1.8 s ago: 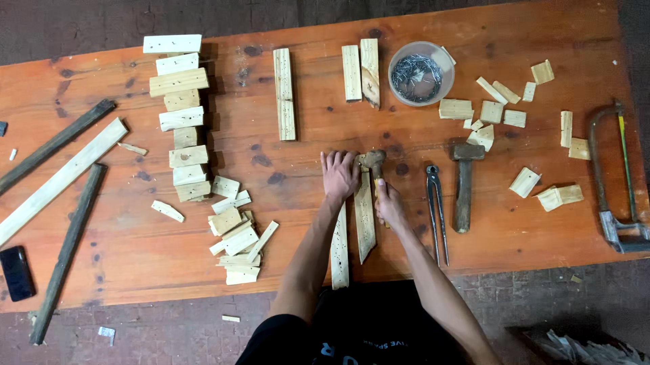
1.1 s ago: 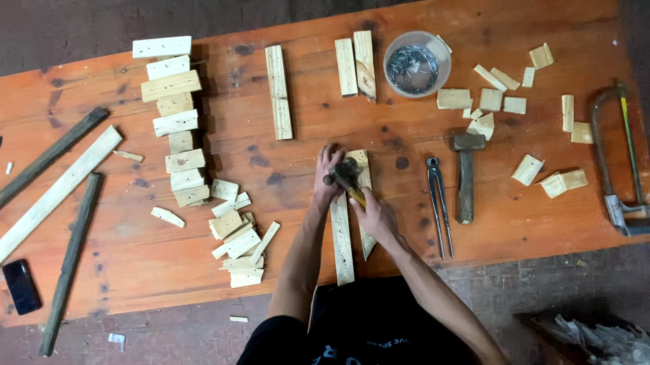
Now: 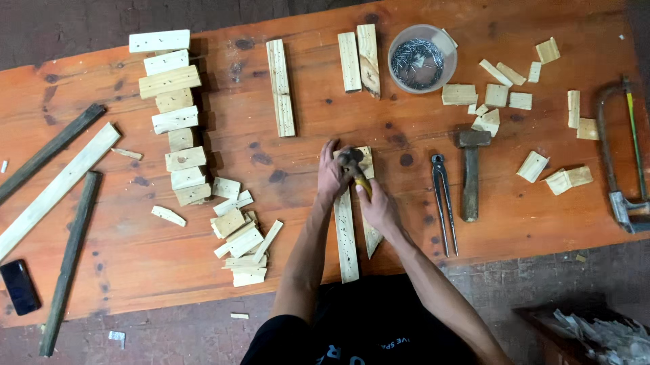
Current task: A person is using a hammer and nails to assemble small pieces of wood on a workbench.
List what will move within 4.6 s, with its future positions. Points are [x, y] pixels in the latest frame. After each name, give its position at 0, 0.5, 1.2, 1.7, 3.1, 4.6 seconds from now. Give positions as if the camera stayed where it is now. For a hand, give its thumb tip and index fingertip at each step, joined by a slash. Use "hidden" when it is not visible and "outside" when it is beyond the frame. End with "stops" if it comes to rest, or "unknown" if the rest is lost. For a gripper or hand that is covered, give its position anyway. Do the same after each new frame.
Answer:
yellow-handled hammer: [355, 171] [373, 162] [372, 165] [373, 162] [412, 186] [411, 191]
left hand: [356, 171]/[351, 152] [363, 169]/[351, 148] [362, 169]/[349, 149] [363, 169]/[350, 149] [374, 183]/[364, 158] [360, 175]/[340, 143]
right hand: [355, 188]/[362, 184] [379, 172]/[374, 188] [376, 176]/[376, 183] [376, 177]/[374, 187] [408, 205]/[418, 205] [406, 207]/[419, 205]

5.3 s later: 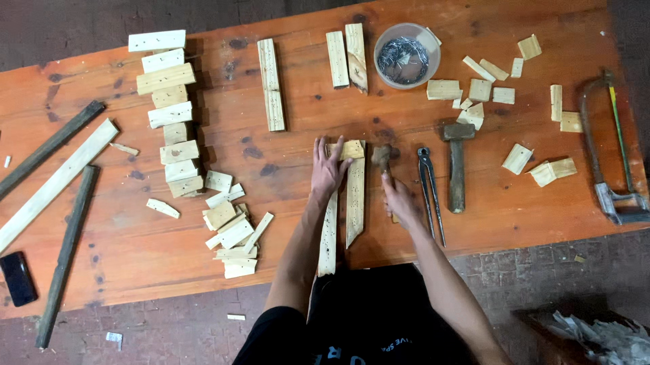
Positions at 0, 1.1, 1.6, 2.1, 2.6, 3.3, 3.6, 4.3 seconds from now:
yellow-handled hammer: [385, 169] [371, 155] [363, 157] [361, 161] [358, 157] [381, 162] [398, 179] [399, 179]
left hand: [352, 159]/[342, 137] [353, 160]/[347, 138] [353, 162]/[346, 142] [353, 162]/[346, 139] [353, 160]/[346, 137] [352, 160]/[346, 137] [353, 161]/[351, 144] [352, 154]/[346, 150]
right hand: [382, 175]/[382, 191] [378, 159]/[371, 178] [369, 164]/[361, 181] [369, 162]/[365, 177] [366, 164]/[361, 179] [386, 168]/[382, 189] [393, 193]/[404, 192] [400, 194]/[408, 190]

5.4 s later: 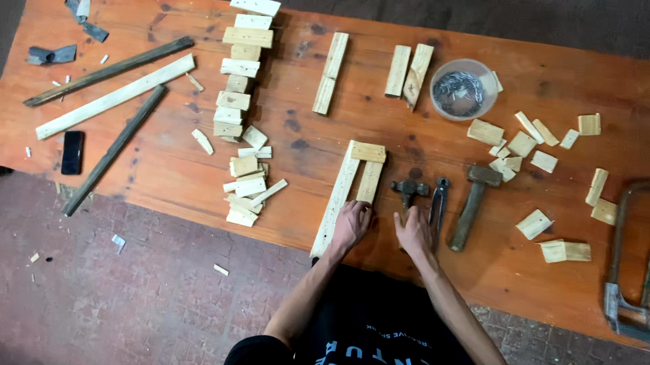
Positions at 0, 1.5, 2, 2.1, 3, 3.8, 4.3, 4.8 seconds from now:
small pale wooden plank: [251, 187] [248, 187] [262, 190] [267, 190] [332, 192] [363, 187] [359, 169] [359, 167]
left hand: [370, 210]/[371, 209] [237, 201]/[229, 183] [244, 184]/[247, 194] [248, 178]/[250, 195] [324, 188]/[325, 183] [361, 179]/[362, 174] [352, 180]/[345, 153] [350, 179]/[346, 152]
right hand: [395, 214]/[407, 217] [258, 198]/[266, 186] [274, 193]/[280, 187] [280, 190]/[285, 189] [339, 206]/[345, 202] [364, 201]/[371, 180] [365, 183]/[375, 165] [353, 181]/[380, 164]

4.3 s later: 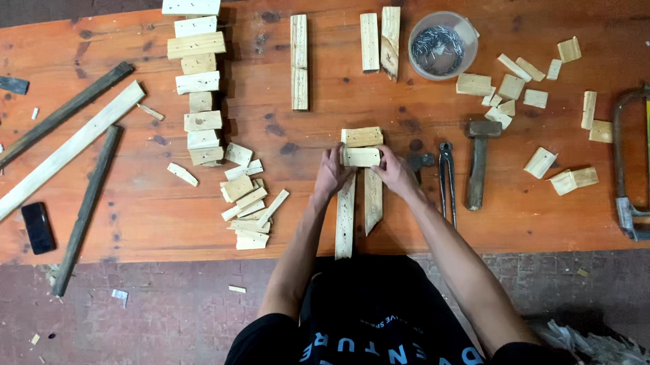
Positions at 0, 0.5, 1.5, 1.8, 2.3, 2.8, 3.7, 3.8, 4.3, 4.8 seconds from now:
right hand: [372, 170]/[376, 149] [360, 172]/[382, 146] [369, 167]/[381, 150] [369, 167]/[380, 149] [369, 166]/[380, 148] [362, 173]/[379, 147] stops

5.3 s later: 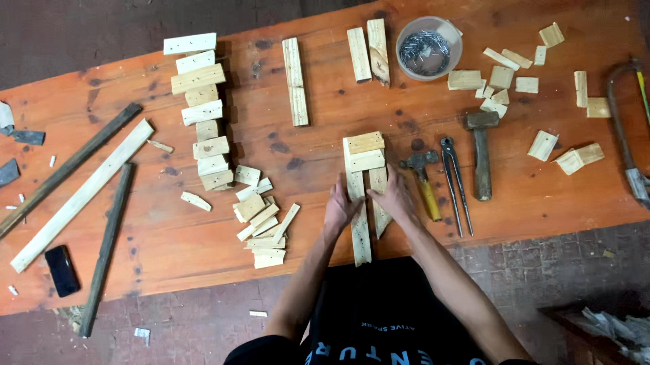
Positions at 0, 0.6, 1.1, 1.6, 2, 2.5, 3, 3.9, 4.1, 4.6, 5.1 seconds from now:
left hand: [366, 196]/[341, 171] [367, 198]/[346, 176] [366, 198]/[347, 177] [380, 186]/[371, 169] [419, 146]/[412, 135] [424, 71]/[420, 70] [422, 64]/[415, 65] [416, 44]/[417, 44] [420, 46]/[417, 43] [433, 91]/[434, 87] [385, 155]/[385, 151]
right hand: [367, 190]/[389, 162] [373, 196]/[389, 166] [376, 198]/[390, 171] [397, 182]/[406, 171] [433, 145]/[439, 137] [448, 99]/[451, 93] [449, 82]/[451, 66] [455, 82]/[453, 68] [452, 83]/[451, 67] [443, 108]/[443, 94] [424, 176]/[426, 168]

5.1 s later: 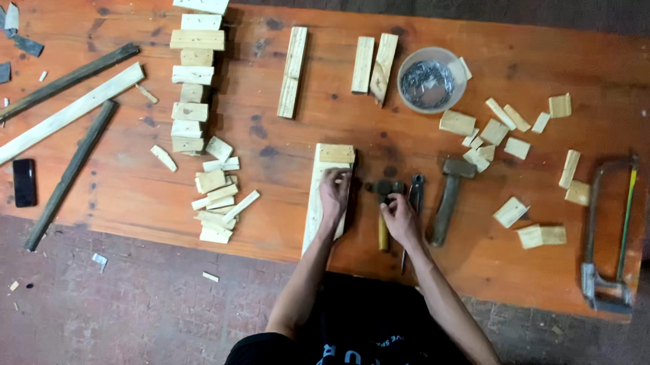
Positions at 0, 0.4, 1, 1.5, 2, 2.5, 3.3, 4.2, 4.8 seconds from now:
yellow-handled hammer: [385, 203] [383, 200] [382, 201] [383, 200] [384, 199] [384, 199] [384, 200] [369, 197] [330, 184]
left hand: [347, 174]/[349, 170] [312, 177]/[311, 169] [319, 175]/[321, 167] [320, 170]/[320, 167] [320, 175]/[318, 171] [320, 175]/[319, 163] [323, 176]/[322, 167] [322, 176]/[321, 173] [319, 178]/[319, 175]
right hand: [382, 205]/[388, 198] [371, 220]/[390, 208] [373, 219]/[389, 211] [373, 217]/[390, 210] [374, 217]/[390, 210] [373, 217]/[390, 210] [374, 217]/[389, 213] [368, 204]/[368, 218] [327, 193]/[333, 206]

